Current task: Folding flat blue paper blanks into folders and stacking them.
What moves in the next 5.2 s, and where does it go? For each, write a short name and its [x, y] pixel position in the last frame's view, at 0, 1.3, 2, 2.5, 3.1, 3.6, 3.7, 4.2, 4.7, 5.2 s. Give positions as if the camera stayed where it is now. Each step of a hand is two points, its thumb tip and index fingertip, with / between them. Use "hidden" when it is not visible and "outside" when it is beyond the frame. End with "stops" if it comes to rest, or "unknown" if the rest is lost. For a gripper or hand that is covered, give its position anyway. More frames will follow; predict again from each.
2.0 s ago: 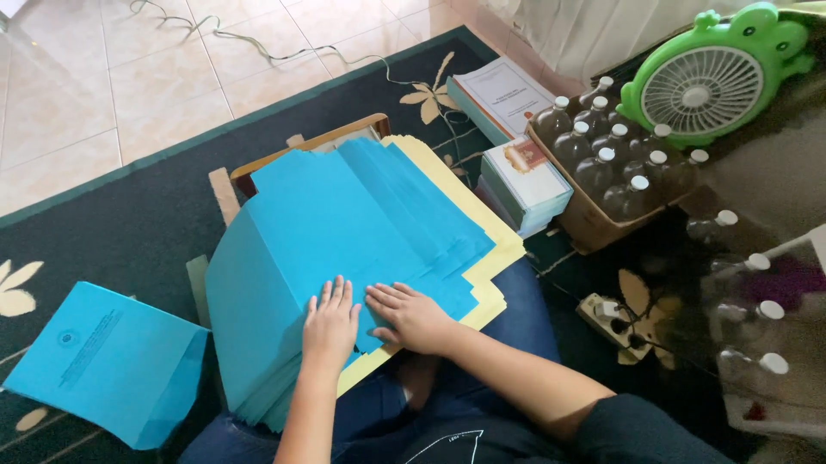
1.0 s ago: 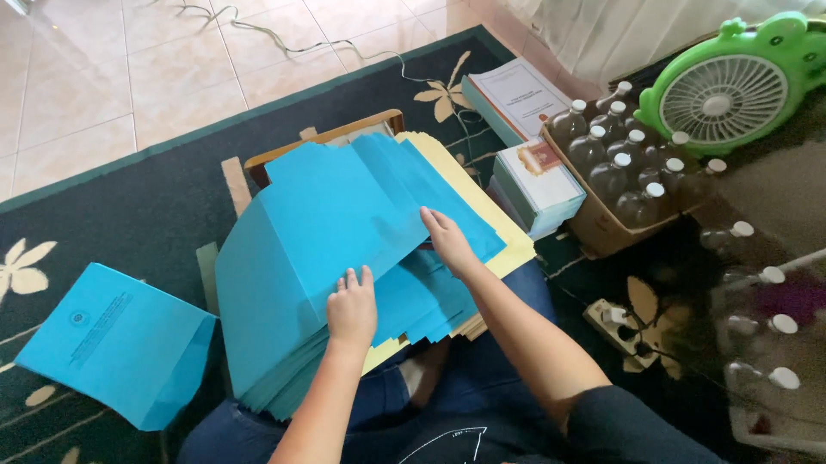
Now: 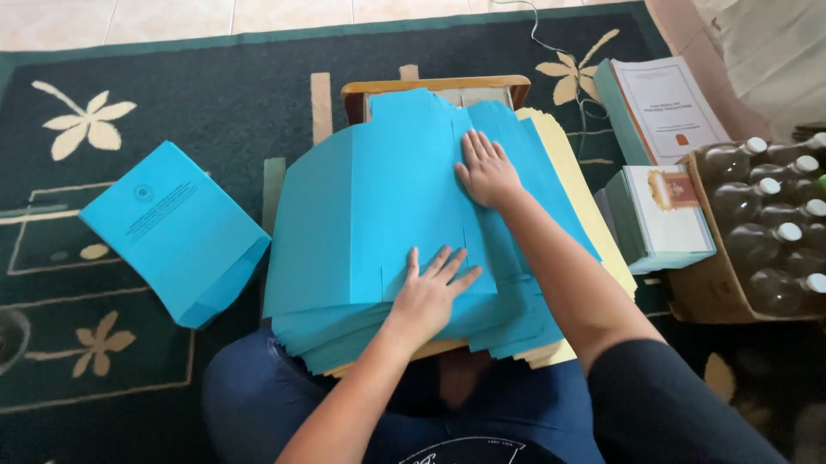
blue paper folder: [385, 213] [415, 227] [396, 225] [412, 234] [422, 241] [341, 219] [263, 165] [147, 218] [174, 220] [168, 224]
left hand: [440, 297]/[478, 273] [319, 241]/[310, 246] [385, 216]/[370, 186] [385, 218]/[365, 189] [424, 321]/[405, 272] [251, 321]/[250, 309] [206, 316]/[212, 302] [166, 291]/[138, 287] [209, 302]/[173, 291] [208, 301]/[174, 293]
right hand: [457, 169]/[466, 140] [524, 222]/[527, 206] [403, 219]/[396, 182] [468, 206]/[481, 171] [510, 207]/[523, 194] [407, 234]/[404, 208] [359, 243]/[354, 230] [237, 208]/[223, 183] [259, 216]/[250, 194] [245, 256]/[242, 211]

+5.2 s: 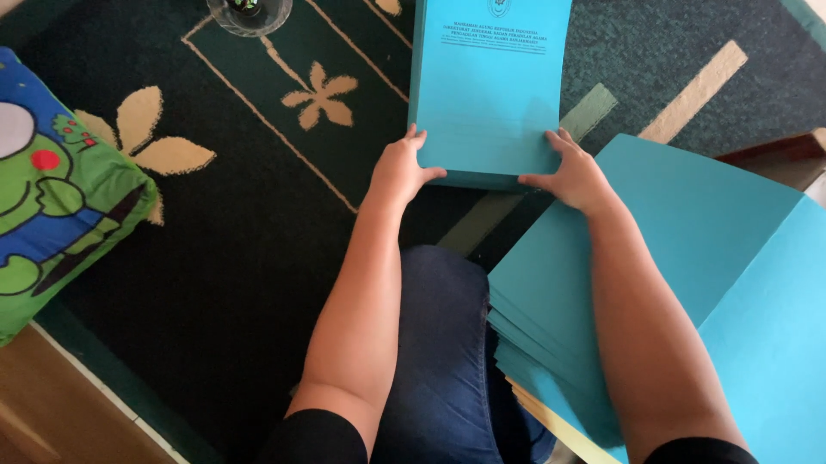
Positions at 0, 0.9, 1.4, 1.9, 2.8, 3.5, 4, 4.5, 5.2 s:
blue paper folder: [490, 77] [503, 107] stops
blue paper folder: [723, 296] [723, 296] [728, 306] [727, 316] [724, 318] [711, 307] [696, 290] [715, 299] [724, 319]
left hand: [444, 176]/[422, 135] [650, 407]/[685, 363] [648, 454]/[679, 391] [663, 434]/[677, 398] [650, 435]/[674, 401] [656, 380]/[696, 356] [633, 383]/[653, 353] [653, 378]/[676, 376] [643, 406]/[698, 419]
right hand: [517, 178]/[550, 133] [706, 393]/[725, 372] outside/[709, 431] [691, 462]/[704, 426] outside/[698, 424] [720, 447]/[751, 437] [672, 439]/[703, 412] [713, 438]/[722, 419] outside

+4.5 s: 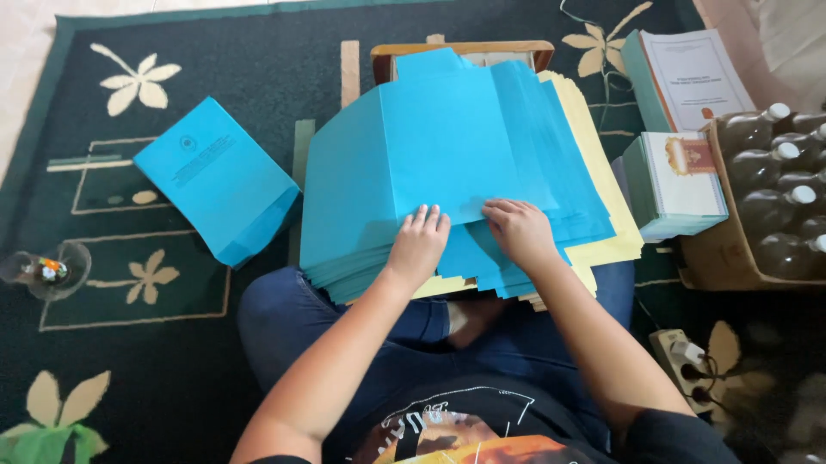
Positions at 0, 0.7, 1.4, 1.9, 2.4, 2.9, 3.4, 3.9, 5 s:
blue paper folder: [419, 155] [425, 161] [416, 174] [412, 174] [413, 170] [413, 174] [406, 172] stops
left hand: [438, 228]/[445, 213] [447, 248]/[473, 223] [455, 265]/[490, 253] [461, 262]/[489, 246] [461, 258]/[490, 235] [467, 261]/[487, 234] [471, 260]/[488, 235] [472, 273]/[491, 239] [467, 283]/[489, 245]
right hand: [490, 223]/[480, 209] [522, 227]/[530, 195] [497, 204]/[509, 173] [493, 181]/[508, 151] [491, 191]/[507, 160] [487, 171]/[502, 142] [488, 162]/[501, 134] [489, 124]/[504, 102] [485, 125]/[501, 101]

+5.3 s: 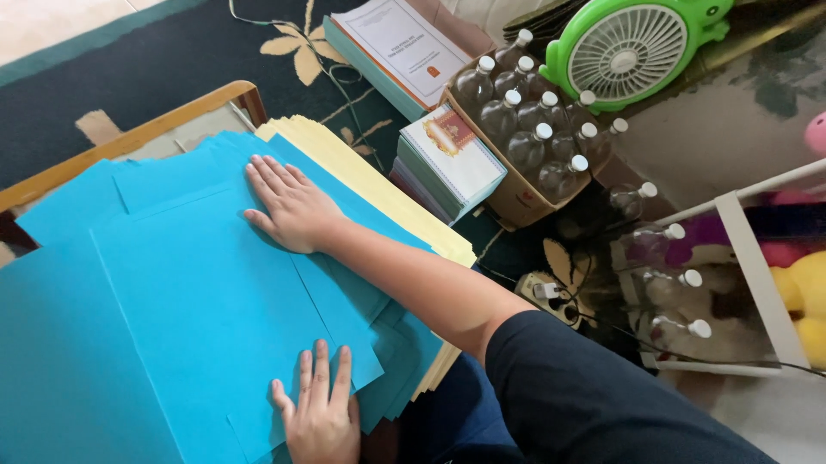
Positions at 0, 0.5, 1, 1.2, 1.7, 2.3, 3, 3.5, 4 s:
blue paper folder: [174, 335] [171, 361] [259, 397] [296, 426] [246, 462] [224, 352] [195, 374] [224, 378] [229, 374]
left hand: [348, 400]/[343, 352] [348, 393]/[340, 347] outside/[363, 448] outside outside [102, 417]/[8, 449] [150, 377]/[88, 381] [174, 384]/[101, 395] [306, 417]/[244, 385]
right hand: [246, 213]/[247, 167] [245, 215]/[247, 169] [415, 206]/[403, 187] [465, 216]/[436, 205] [433, 257]/[384, 262] [293, 259]/[287, 218] [186, 267]/[172, 216] [299, 292]/[296, 237] [337, 259]/[345, 232]

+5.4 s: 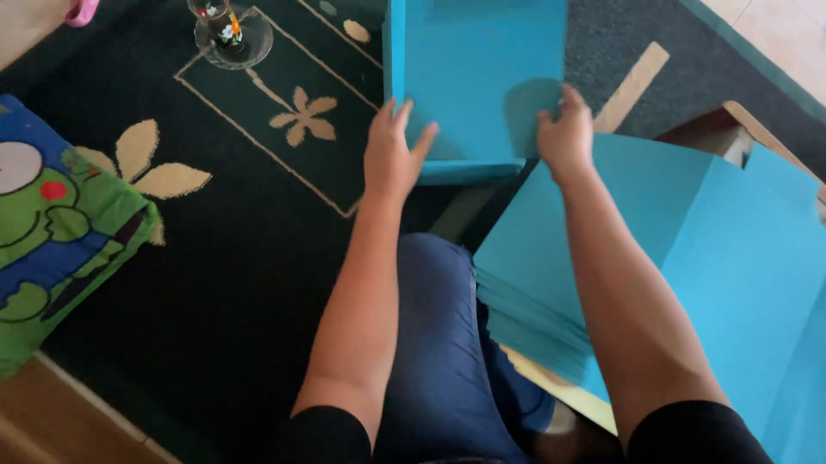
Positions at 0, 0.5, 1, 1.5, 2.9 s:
blue paper folder: [480, 64] [463, 75] [469, 81] [507, 90] [507, 90]
blue paper folder: [684, 271] [684, 271] [684, 271] [684, 271] [678, 251]
left hand: [436, 133]/[409, 105] [441, 166]/[425, 138] [444, 174]/[428, 147] [705, 348]/[723, 324] [645, 338]/[669, 320]
right hand: [545, 120]/[560, 90] [522, 136]/[531, 106] [513, 166]/[534, 130] [709, 391]/[741, 347] [699, 383]/[724, 359]

